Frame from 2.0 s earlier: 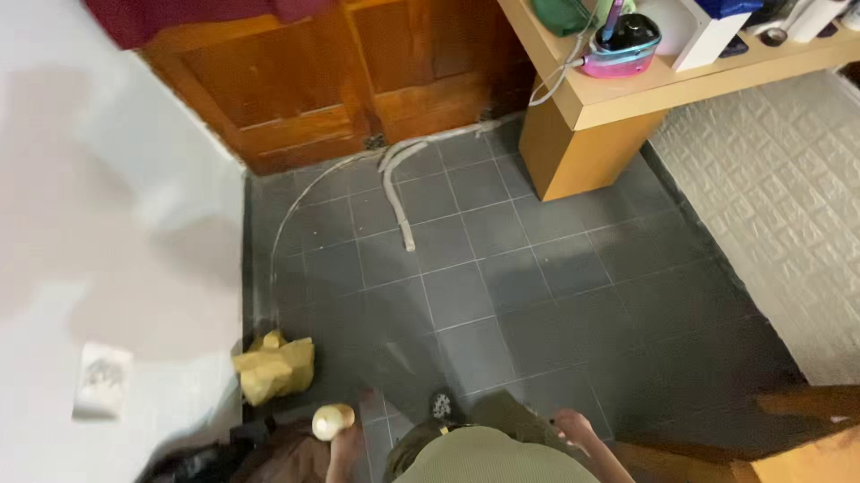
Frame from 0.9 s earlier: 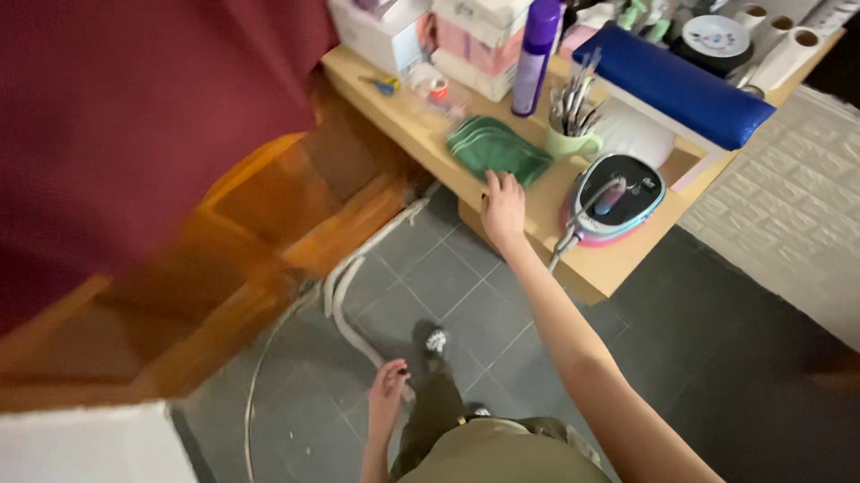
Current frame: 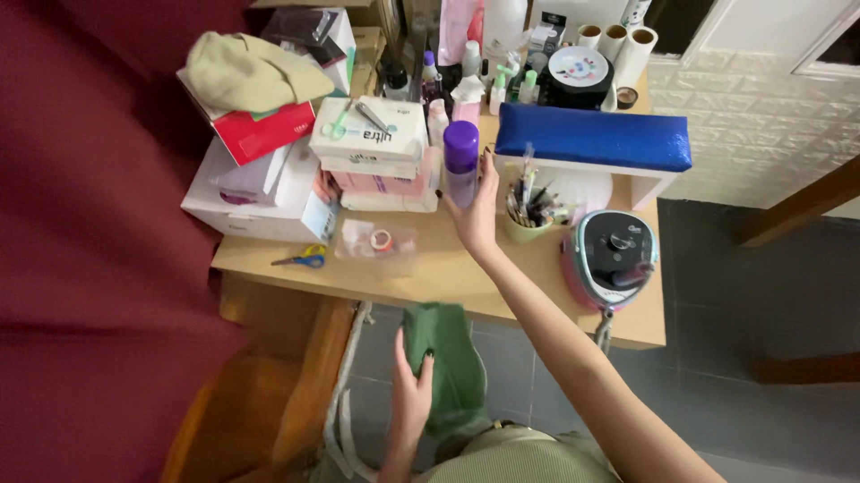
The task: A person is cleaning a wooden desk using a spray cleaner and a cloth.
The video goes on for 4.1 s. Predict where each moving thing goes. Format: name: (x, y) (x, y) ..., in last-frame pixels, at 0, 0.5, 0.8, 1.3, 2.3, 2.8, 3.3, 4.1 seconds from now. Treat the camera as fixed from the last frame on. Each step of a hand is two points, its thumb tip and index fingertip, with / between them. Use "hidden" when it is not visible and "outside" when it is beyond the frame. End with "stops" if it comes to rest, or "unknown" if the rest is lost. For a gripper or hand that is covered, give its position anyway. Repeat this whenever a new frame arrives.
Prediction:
green cloth: (445, 365) (437, 353) (500, 368) outside outside outside outside outside
purple spray can: (461, 174) (470, 216) (589, 319) outside outside outside outside outside
purple plastic cap: (461, 140) (473, 195) (581, 293) outside outside outside outside outside
left hand: (426, 357)/(399, 332) (418, 356)/(435, 342) (483, 351)/(500, 348) outside outside outside outside outside
right hand: (445, 195)/(488, 153) (442, 228)/(477, 191) (554, 336)/(576, 282) outside outside outside outside outside

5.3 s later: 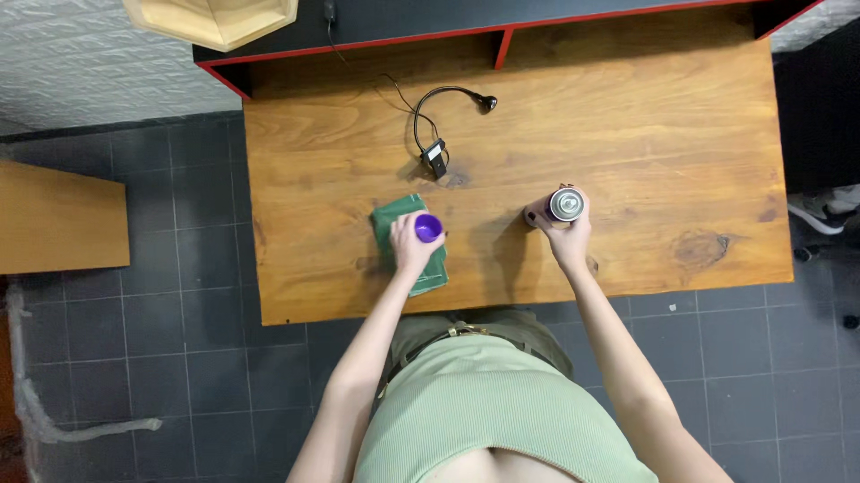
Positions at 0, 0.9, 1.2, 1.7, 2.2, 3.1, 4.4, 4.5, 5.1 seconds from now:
purple spray can: (556, 209) (548, 197) (548, 197) (548, 197) (548, 197) (548, 197) (548, 197) (560, 194) (614, 218)
purple plastic cap: (427, 228) (480, 212) (481, 210) (481, 210) (481, 210) (481, 210) (484, 202) stops
black gooseneck clip lamp: (434, 157) (434, 157) (434, 154) (438, 152) (456, 62) outside stops
left hand: (443, 239)/(426, 214) (475, 225)/(472, 186) (430, 220)/(423, 192) (407, 194)/(397, 167) (418, 84)/(407, 28) (431, 143)/(433, 121) (480, 222)/(488, 182) (481, 222)/(490, 185) (490, 219)/(487, 185)
right hand: (533, 213)/(571, 186) (472, 184)/(483, 165) (421, 172)/(443, 132) (423, 168)/(436, 150) (439, 82)/(448, 53) outside (537, 211)/(596, 178) (534, 208)/(593, 176) (635, 202)/(705, 180)

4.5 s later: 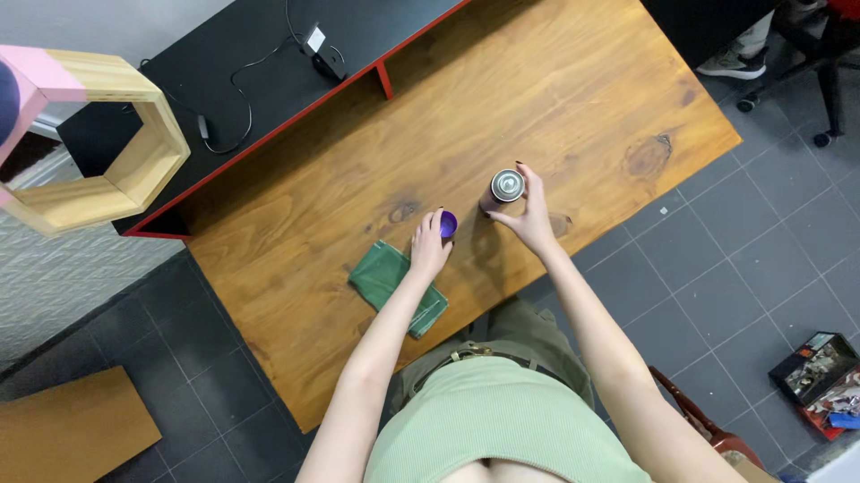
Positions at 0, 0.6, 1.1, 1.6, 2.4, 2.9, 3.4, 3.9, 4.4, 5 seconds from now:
purple spray can: (501, 190) (557, 190) (710, 106) (721, 72) (629, 75) (560, 131) (617, 91) (577, 166) (628, 130) (565, 141)
purple plastic cap: (445, 224) (445, 227) (430, 223) (303, 133) (293, 87) stops
left hand: (450, 244)/(440, 208) (457, 237)/(438, 210) (447, 226)/(421, 209) (325, 136)/(284, 124) (314, 101)/(257, 78) (426, 211)/(404, 192) (458, 257)/(447, 242) (601, 220)/(556, 180) (555, 242)/(534, 204) (427, 288)/(404, 277)
right hand: (486, 214)/(520, 161) (567, 167)/(614, 119) (789, 70)/(754, 44) (792, 33)/(757, 32) (669, 38)/(713, 38) (536, 103)/(574, 49) (645, 50)/(698, 22) (574, 144)/(599, 89) (614, 97)/(660, 50) (554, 160)/(528, 137)

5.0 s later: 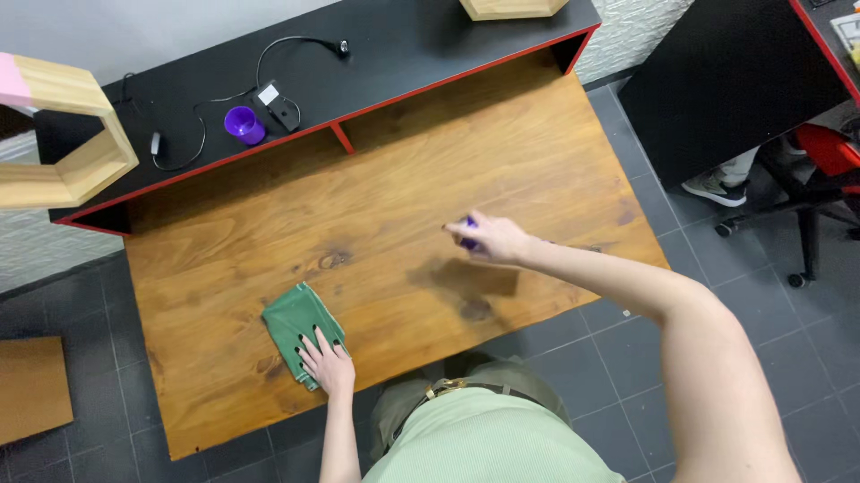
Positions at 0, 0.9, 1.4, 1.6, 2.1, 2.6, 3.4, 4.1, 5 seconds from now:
green cloth: (302, 333) (302, 333) (302, 333) (302, 333) (311, 331) (290, 348) (246, 387) (167, 443) (164, 420)
purple spray can: (481, 237) (541, 190) (443, 192) (479, 233) (531, 246) (470, 236) (316, 223) (227, 266) (358, 291)
left hand: (336, 343)/(315, 326) (336, 345)/(315, 328) (339, 342)/(317, 324) (328, 345)/(316, 333) (309, 343)/(282, 348) (282, 350)/(269, 348) (241, 389)/(230, 383) (164, 446)/(151, 446) (164, 422)/(150, 421)
right hand: (470, 253)/(446, 226) (526, 195)/(522, 163) (435, 205)/(424, 167) (443, 242)/(424, 225) (517, 223)/(529, 188) (445, 235)/(432, 202) (301, 214)/(277, 178) (207, 283)/(164, 269) (340, 294)/(313, 271)

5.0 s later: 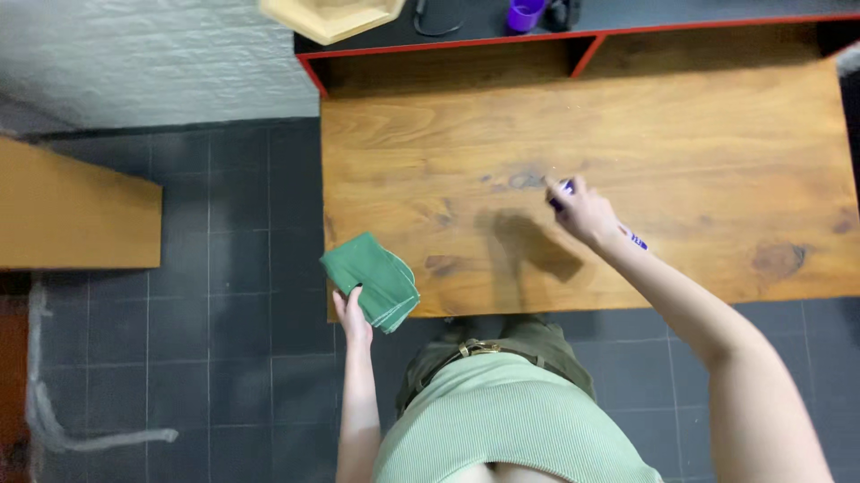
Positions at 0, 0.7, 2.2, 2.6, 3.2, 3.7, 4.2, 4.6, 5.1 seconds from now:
green cloth: (371, 280) (427, 254) hidden (477, 259) (537, 172) (630, 141) (688, 174) (620, 123) (597, 139)
purple spray can: (594, 215) (722, 243) outside outside outside stops
left hand: (362, 283)/(346, 279) (417, 252)/(404, 241) unknown
right hand: (559, 213)/(544, 182) (655, 228)/(658, 202) outside outside (691, 14)/outside (657, 141)/(658, 126) (754, 97)/(733, 90) (715, 134)/(716, 125) (674, 169)/(705, 131)

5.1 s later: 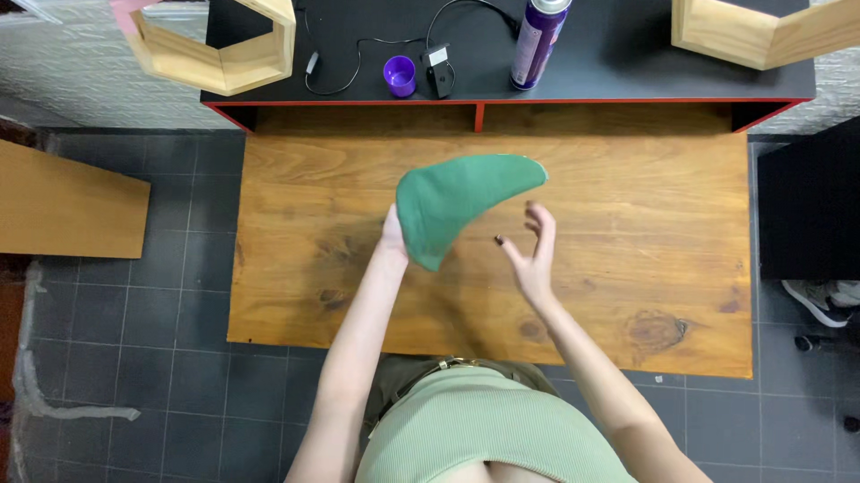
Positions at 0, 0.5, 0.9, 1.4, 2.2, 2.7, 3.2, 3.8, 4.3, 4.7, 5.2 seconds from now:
green cloth: (457, 199) (502, 210) (538, 200) (525, 252) (535, 240) (569, 270) (568, 272) (596, 252) (560, 269) (497, 303) (620, 322)
left hand: (411, 185)/(427, 179) (431, 182)/(443, 172) (465, 212)/(471, 203) (432, 289)/(442, 280) (394, 309)/(395, 286) (393, 308)/(394, 282) (395, 307)/(395, 281) (394, 309)/(395, 282) (401, 306)/(399, 281) stops
right hand: (494, 241)/(523, 209) (538, 210)/(539, 204) (592, 221)/(581, 223) (570, 303)/(563, 292) (496, 265)/(499, 256) (612, 261)/(613, 250) (599, 264)/(639, 263) (558, 276)/(556, 272) (534, 249)/(567, 232) (467, 291)/(489, 265) (600, 292)/(634, 281)

